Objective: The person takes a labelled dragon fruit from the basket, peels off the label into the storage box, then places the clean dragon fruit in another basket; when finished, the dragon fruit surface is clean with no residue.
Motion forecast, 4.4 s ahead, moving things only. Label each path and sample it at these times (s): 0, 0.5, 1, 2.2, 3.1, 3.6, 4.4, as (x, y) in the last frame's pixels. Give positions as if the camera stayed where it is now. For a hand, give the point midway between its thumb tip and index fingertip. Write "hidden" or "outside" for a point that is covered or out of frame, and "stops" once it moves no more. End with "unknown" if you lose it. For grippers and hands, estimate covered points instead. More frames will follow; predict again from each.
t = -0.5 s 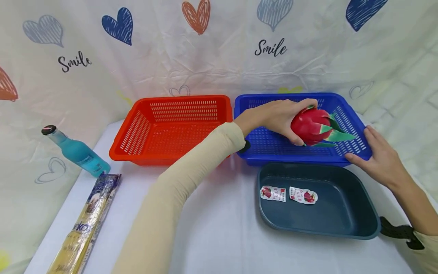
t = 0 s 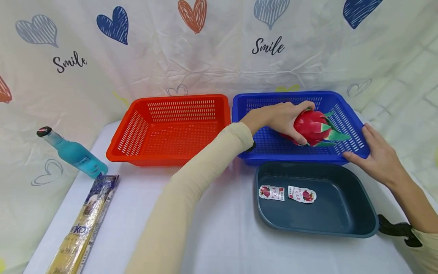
red dragon fruit with green tips: (314, 129) (314, 132) (313, 134) (308, 143) (304, 144) stops
left hand: (318, 126) (321, 129) (321, 132) (318, 141) (312, 142) (307, 139) (303, 116)

